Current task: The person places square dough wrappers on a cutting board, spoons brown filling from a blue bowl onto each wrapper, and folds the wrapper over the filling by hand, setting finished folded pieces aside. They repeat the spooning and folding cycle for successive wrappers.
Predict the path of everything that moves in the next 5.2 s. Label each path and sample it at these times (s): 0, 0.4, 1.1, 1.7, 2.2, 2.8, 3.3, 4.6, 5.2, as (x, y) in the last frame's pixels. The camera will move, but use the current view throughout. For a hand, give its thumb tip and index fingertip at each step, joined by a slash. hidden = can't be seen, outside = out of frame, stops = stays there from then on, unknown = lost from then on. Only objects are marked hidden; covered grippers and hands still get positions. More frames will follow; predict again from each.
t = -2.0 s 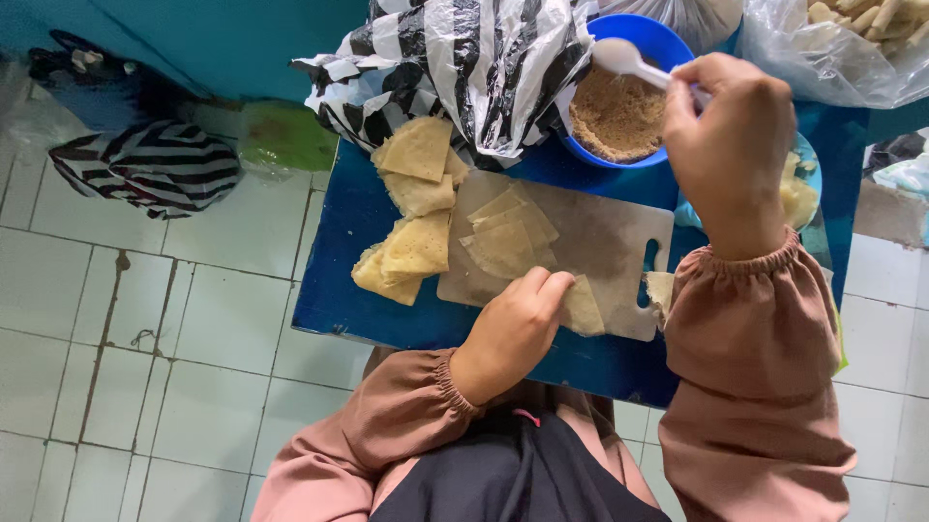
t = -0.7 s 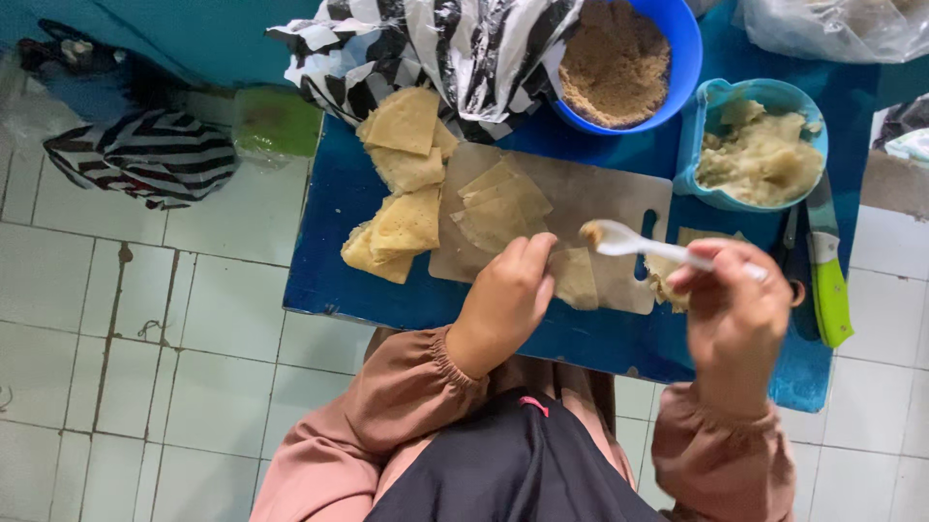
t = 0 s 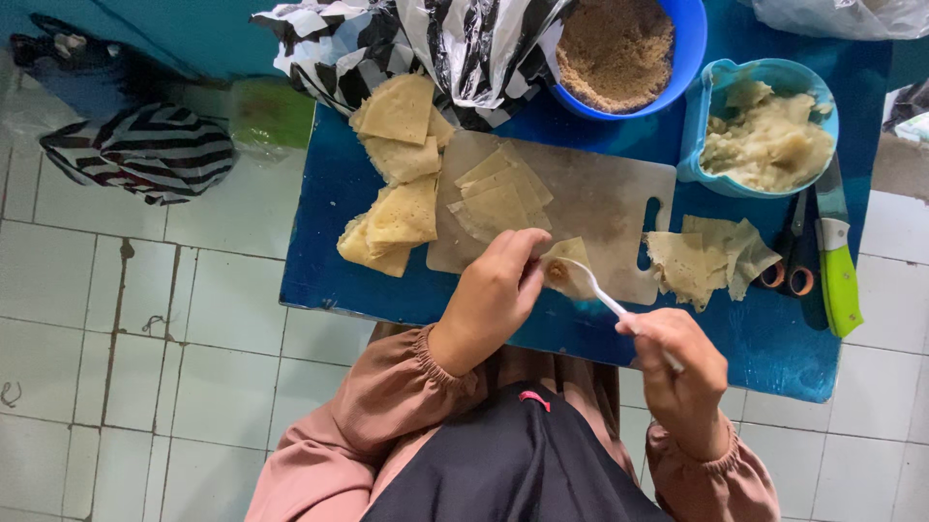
white plastic spoon: (601, 294) (687, 156) (646, 37) stops
left hand: (540, 268)/(545, 238) (548, 265)/(555, 241) (557, 284)/(553, 274) (550, 284)/(552, 256) (555, 286)/(566, 267) (539, 295)/(544, 280) (540, 275)/(538, 268) (541, 298)/(557, 253) (549, 260)/(560, 204)
right hand: (646, 326)/(641, 319) (784, 188)/(728, 178) (595, 304)/(615, 277) (584, 285)/(590, 251) (571, 301)/(577, 285) (571, 294)/(579, 288) (568, 287)/(574, 278) (574, 286)/(586, 267) (579, 273)/(584, 239)

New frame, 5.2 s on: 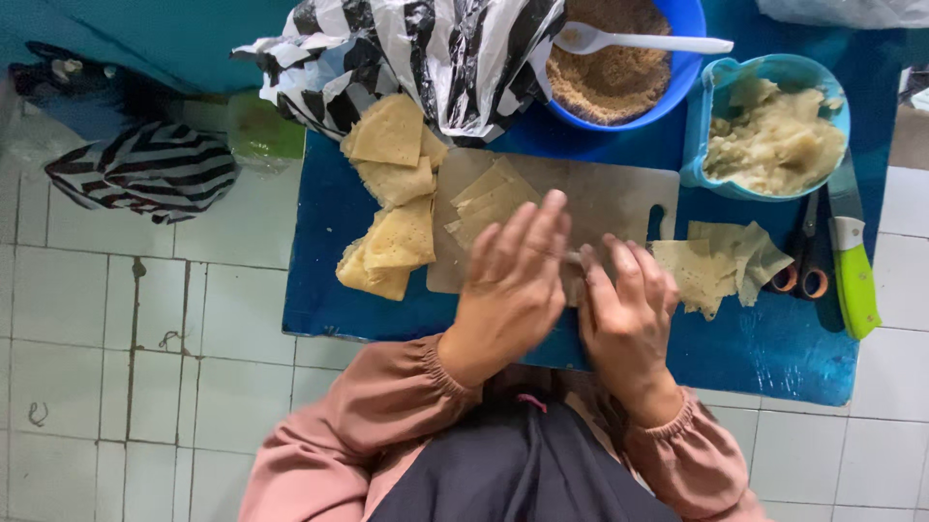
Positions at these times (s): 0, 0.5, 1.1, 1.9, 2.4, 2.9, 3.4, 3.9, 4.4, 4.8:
white plastic spoon: (640, 41) (640, 41) (640, 41) (640, 41) (661, 38) (673, 28) (689, 226) (609, 296) (660, 42) (617, 68)
thin dough wrapper: hidden (497, 238) (497, 239) (601, 253) (591, 259) (592, 258) (587, 257) (586, 258) (593, 257) (592, 262)
left hand: (552, 270)/(561, 213) (446, 228)/(438, 195) (484, 204)/(470, 201) (567, 270)/(559, 265) (557, 274)/(561, 252) (557, 275)/(569, 239) (554, 273)/(558, 241) (558, 266)/(555, 237) (571, 268)/(573, 247) (574, 278)/(573, 270)
right hand: (584, 281)/(588, 246) (850, 6)/outside (539, 278)/(533, 266) (735, 106)/(739, 82) (712, 31)/(708, 20) outside/(699, 5) (762, 217)/(728, 221) (634, 337)/(630, 326) (689, 45)/(697, 39) (681, 204)/(689, 191)

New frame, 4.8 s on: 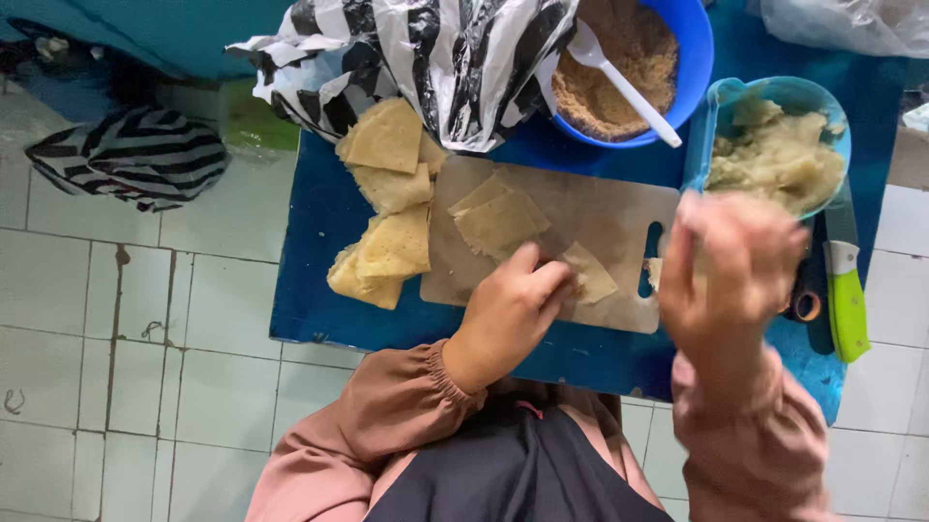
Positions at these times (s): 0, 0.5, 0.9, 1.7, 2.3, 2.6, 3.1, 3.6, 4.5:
thin dough wrapper: (588, 274) (583, 270) (583, 261) (580, 258) (576, 260) (573, 257) (574, 266) (577, 269) hidden
left hand: (569, 289)/(568, 281) (573, 289)/(568, 279) (565, 286)/(579, 265) (557, 286)/(559, 278) (549, 283)/(553, 275) (554, 278)/(551, 264) (560, 282)/(574, 250) (554, 295)/(559, 272) (467, 217)/(469, 193)
right hand: (680, 221)/(688, 209) (615, 286)/(620, 271) (593, 287)/(599, 271) (588, 279)/(598, 279) (587, 287)/(583, 272) (585, 272)/(590, 260) (581, 279)/(586, 267) (589, 287)/(587, 268) (819, 94)/(830, 65)

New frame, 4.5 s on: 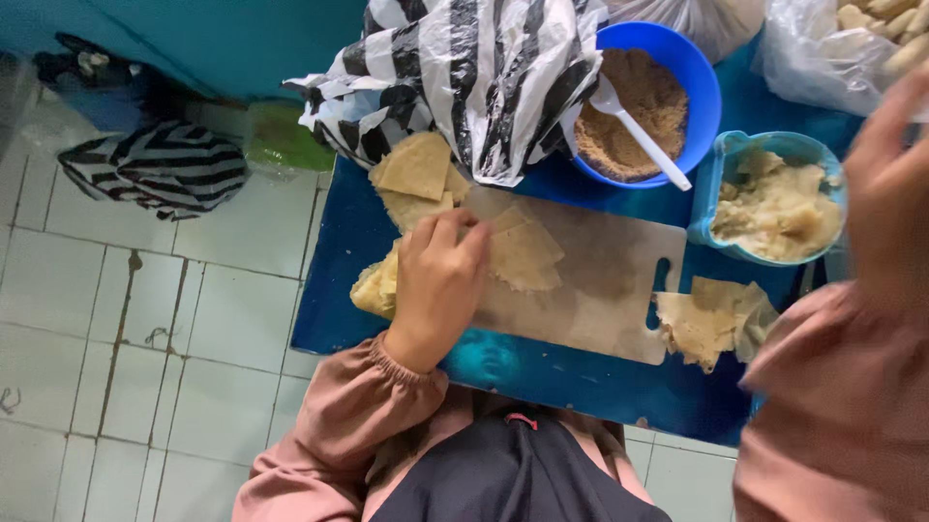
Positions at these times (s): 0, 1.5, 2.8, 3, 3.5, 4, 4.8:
white plastic spoon: (639, 132) (639, 132) (686, 286) (636, 330) (661, 278) (656, 120) (656, 120)
thin dough wrapper: (525, 252) (525, 252) (580, 309) (578, 312) (588, 314) (585, 300) (580, 291)
left hand: (483, 244)/(487, 222) (550, 294)/(548, 284) (548, 307)/(559, 264) (549, 304)/(560, 264) (561, 311)/(569, 273) (567, 317)/(567, 307) (557, 319)/(570, 304)
right hand: (817, 150)/(826, 125) (671, 143)/(702, 133) (748, 290)/(725, 287) (675, 346)/(660, 334) (672, 312)/(678, 317) (661, 253)/(671, 257) (589, 318)/(597, 306)

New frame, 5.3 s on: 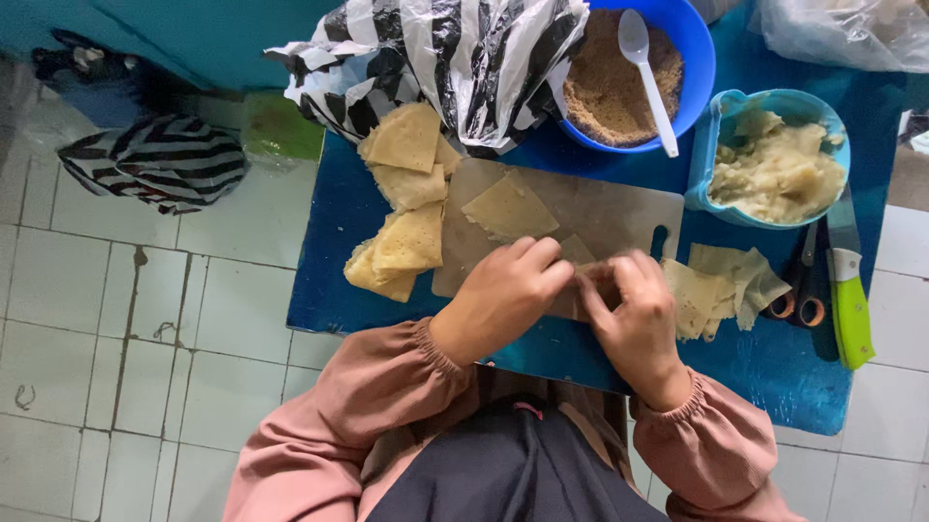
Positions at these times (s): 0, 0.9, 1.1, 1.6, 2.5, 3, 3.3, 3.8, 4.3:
white plastic spoon: (649, 83) (649, 83) (649, 83) (649, 83) (649, 83) (669, 83) (636, 65) (707, 103) (604, 291)
thin dough wrapper: (511, 206) (511, 206) (511, 206) (511, 206) (524, 210) (596, 244) (559, 250) stops
left hand: (551, 286)/(557, 276) (552, 273)/(570, 261) (551, 289)/(565, 274) (547, 300)/(555, 267) (501, 221)/(500, 191) (583, 232)/(583, 202) (530, 243)/(527, 210) (522, 252)/(523, 217) (522, 260)/(521, 220)
right hand: (584, 282)/(595, 279) (584, 279)/(591, 260) (574, 293)/(580, 282) (585, 307)/(578, 273) (801, 56)/(855, 26) (691, 105)/(696, 94) (648, 53)/(637, 54) (802, 96)/(757, 101) (635, 313)/(626, 298)

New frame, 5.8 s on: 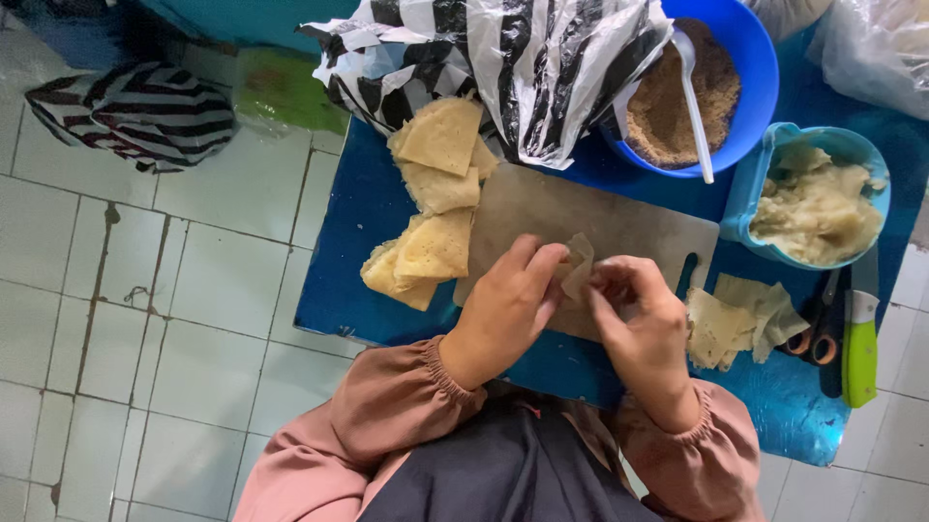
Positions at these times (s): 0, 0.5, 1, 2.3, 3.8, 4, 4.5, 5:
stack of wedge-shaped dough wrappers: (440, 135) (440, 135) (440, 135) (440, 135) (440, 135) (440, 135) (458, 122) (520, 223)
left hand: (558, 290)/(566, 259) (547, 307)/(557, 289) (555, 267)/(562, 257) (557, 263)/(574, 245) (450, 280)/(451, 252) (436, 259)/(428, 237) (436, 246)/(429, 228) (495, 192)/(546, 172)
right hand: (593, 287)/(603, 271) (592, 311)/(584, 293) (581, 288)/(588, 273) (581, 282)/(589, 270) (741, 227)/(756, 216) (444, 175)/(458, 169) (490, 85)/(494, 68) (531, 232)/(540, 211)

